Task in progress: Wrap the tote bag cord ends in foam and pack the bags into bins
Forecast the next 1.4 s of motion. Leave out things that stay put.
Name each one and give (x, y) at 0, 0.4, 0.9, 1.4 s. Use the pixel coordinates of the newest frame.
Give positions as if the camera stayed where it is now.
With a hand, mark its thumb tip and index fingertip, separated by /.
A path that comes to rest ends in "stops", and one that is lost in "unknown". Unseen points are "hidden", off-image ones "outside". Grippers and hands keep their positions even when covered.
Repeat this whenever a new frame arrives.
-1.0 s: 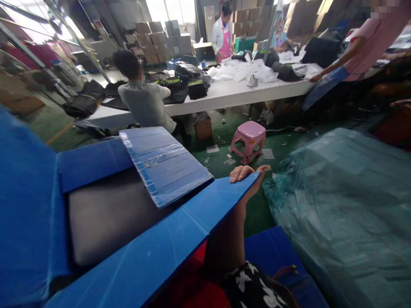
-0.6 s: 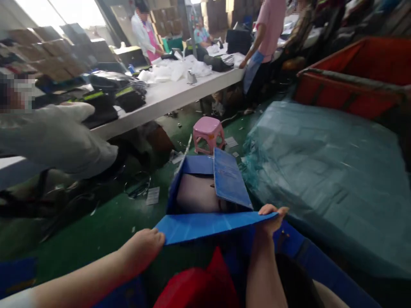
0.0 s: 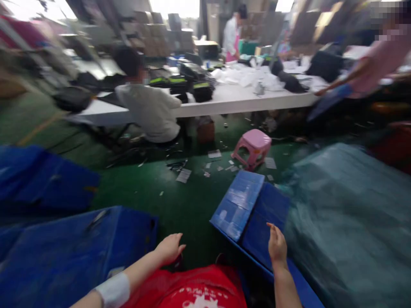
left hand: (185, 245)/(183, 235) outside unknown
right hand: (274, 228)/(269, 225) (140, 197)/(151, 194) outside unknown

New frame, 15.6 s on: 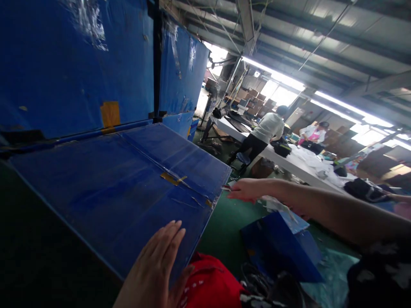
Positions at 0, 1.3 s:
blue plastic bin with yellow-taped flaps: (132, 192) (165, 187)
left hand: (187, 261)/(185, 230) (204, 212)/(203, 198)
right hand: (229, 202)/(238, 199) (220, 172)/(221, 165)

